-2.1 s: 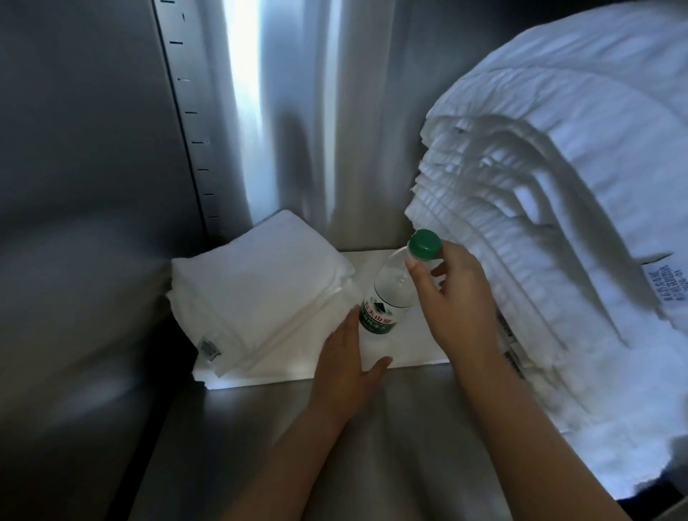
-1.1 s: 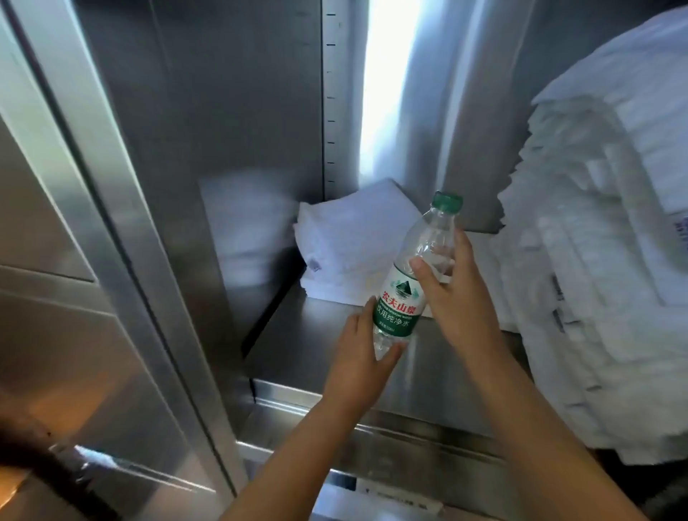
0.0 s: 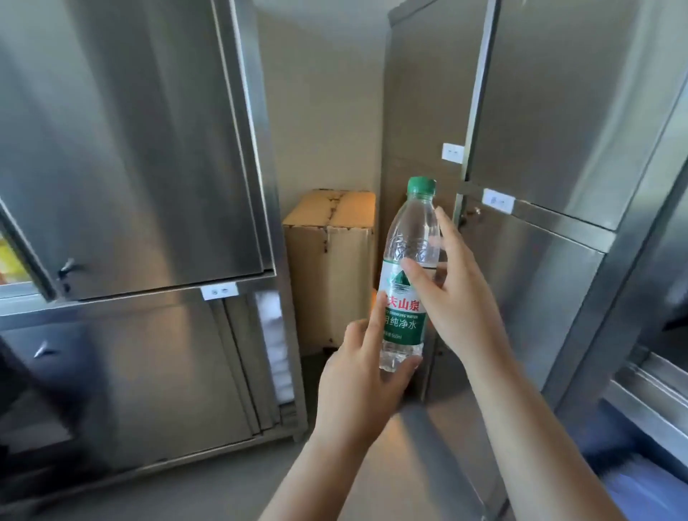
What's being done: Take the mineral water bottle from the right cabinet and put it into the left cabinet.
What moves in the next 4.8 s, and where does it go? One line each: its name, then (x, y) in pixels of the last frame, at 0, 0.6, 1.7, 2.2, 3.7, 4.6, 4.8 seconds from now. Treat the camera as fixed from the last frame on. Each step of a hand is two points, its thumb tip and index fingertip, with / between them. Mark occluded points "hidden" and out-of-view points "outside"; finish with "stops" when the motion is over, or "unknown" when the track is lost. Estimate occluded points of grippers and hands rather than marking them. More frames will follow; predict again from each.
clear water bottle with green cap: (409, 275) outside outside outside (18, 230) stops
left hand: (420, 360)/(382, 290) outside outside outside (19, 297)/(15, 276) outside/(4, 314) outside/(2, 318)
right hand: (405, 257)/(437, 203) outside outside outside (29, 266)/(44, 244) outside/(21, 309) outside/(16, 305)

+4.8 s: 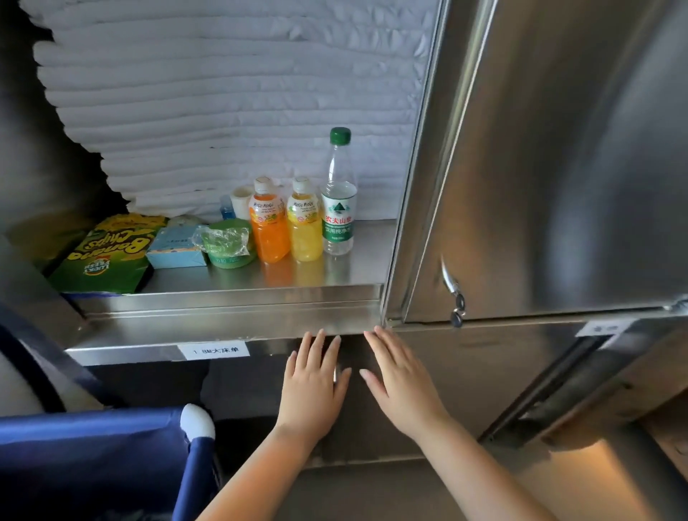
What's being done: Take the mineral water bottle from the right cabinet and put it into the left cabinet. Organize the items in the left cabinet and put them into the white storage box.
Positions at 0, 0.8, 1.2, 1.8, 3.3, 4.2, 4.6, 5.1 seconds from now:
left hand: (346, 370)/(335, 340) outside outside outside outside outside unknown
right hand: (362, 367)/(366, 330) outside outside outside outside outside unknown

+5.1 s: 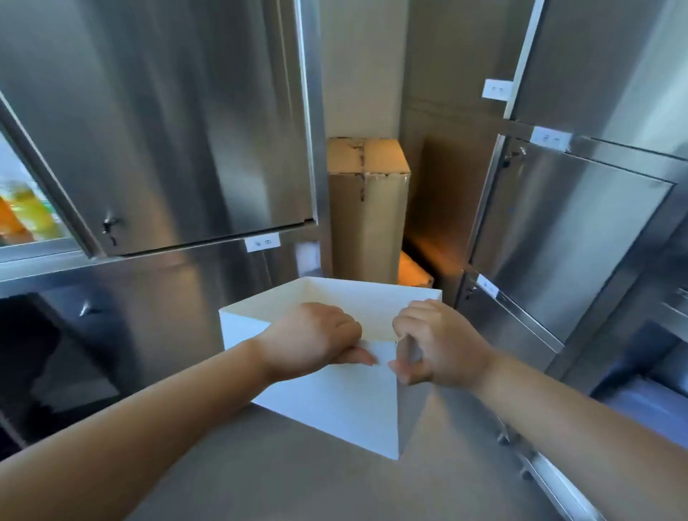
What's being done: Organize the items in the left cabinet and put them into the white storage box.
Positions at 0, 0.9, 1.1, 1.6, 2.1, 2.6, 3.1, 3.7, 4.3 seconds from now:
white storage box: (339, 352) outside outside outside outside outside outside stops
left hand: (372, 355)/(334, 343) outside outside outside outside outside outside outside outside
right hand: (382, 356)/(414, 342) outside outside outside outside outside/(7, 248) outside outside outside

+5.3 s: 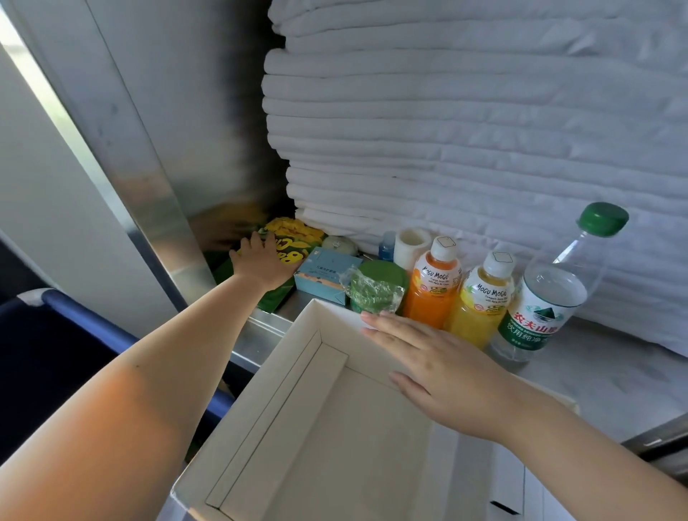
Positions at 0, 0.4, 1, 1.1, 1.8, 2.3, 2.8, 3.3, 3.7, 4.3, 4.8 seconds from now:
green and yellow banana chips bag: (277, 254) (279, 255) (280, 255) (278, 252) (323, 224) (373, 286) (368, 414) (362, 478) (352, 477) (351, 481) (345, 481)
left hand: (304, 259)/(269, 229) (305, 260)/(266, 228) (304, 257)/(267, 225) (301, 254)/(265, 218) (352, 242)/(317, 177) (403, 327)/(390, 238) (416, 458)/(390, 358) (348, 494)/(375, 404) (315, 497)/(350, 433) (276, 501)/(344, 438) (294, 459)/(306, 460)
right hand: (384, 368)/(356, 319) (383, 369)/(355, 321) (384, 370)/(356, 323) (385, 369)/(357, 322) (398, 338)/(381, 288) (423, 341)/(428, 240) (435, 473)/(403, 334) (423, 448)/(346, 385) (405, 417)/(349, 394) (394, 436)/(342, 416) (364, 460)/(321, 431)

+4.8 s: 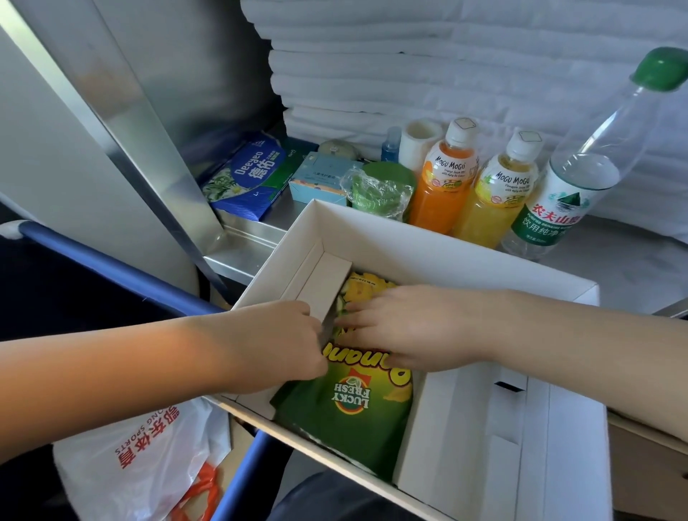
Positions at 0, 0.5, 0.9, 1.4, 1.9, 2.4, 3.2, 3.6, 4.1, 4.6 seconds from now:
green and yellow banana chips bag: (357, 374) (358, 374) (359, 375) (350, 373) (358, 372) (360, 370) (359, 370) (359, 375) (369, 350) (369, 350)
left hand: (306, 358)/(317, 359) (278, 338)/(289, 339) (288, 337)/(293, 329) (309, 352)/(340, 334) (314, 386)/(334, 359) (338, 425)/(409, 385) (353, 369)/(385, 300) (357, 359)/(387, 291) (355, 261)/(362, 183) (358, 235)/(361, 166)
right hand: (375, 355)/(331, 332) (326, 393)/(281, 374) (344, 396)/(281, 396) (401, 367)/(351, 323) (415, 364)/(381, 327) (447, 343)/(402, 329) (427, 359)/(387, 313) (419, 343)/(389, 306) (435, 288)/(419, 209) (431, 294)/(408, 216)

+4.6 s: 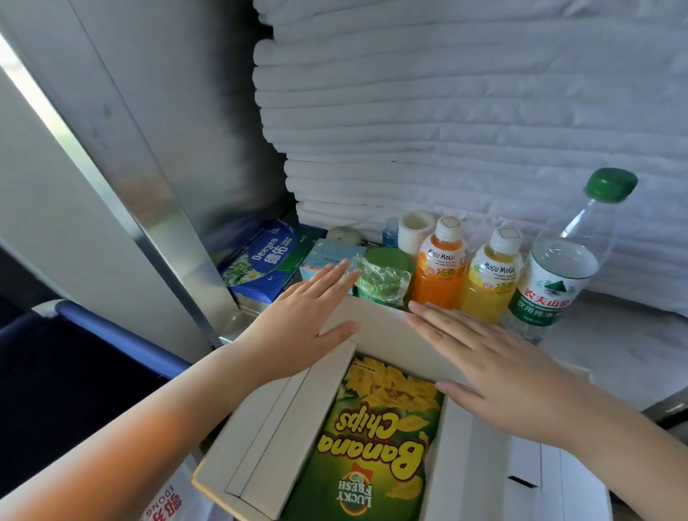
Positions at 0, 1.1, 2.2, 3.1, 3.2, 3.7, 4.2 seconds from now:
blue Deeyeo wipes pack: (269, 258) (273, 249) (335, 202) (374, 393) (370, 395) (382, 425) (373, 464)
left hand: (360, 325)/(361, 261) (300, 259)/(271, 233) (355, 246)/(322, 188) (411, 446)/(382, 363) (406, 454)/(377, 370) (359, 463)/(349, 382) (347, 500)/(386, 463)
right hand: (431, 383)/(404, 308) (426, 379)/(413, 309) (426, 364)/(403, 299) (429, 453)/(375, 334) (422, 445)/(366, 344) (407, 411)/(360, 371) (401, 420)/(345, 386)

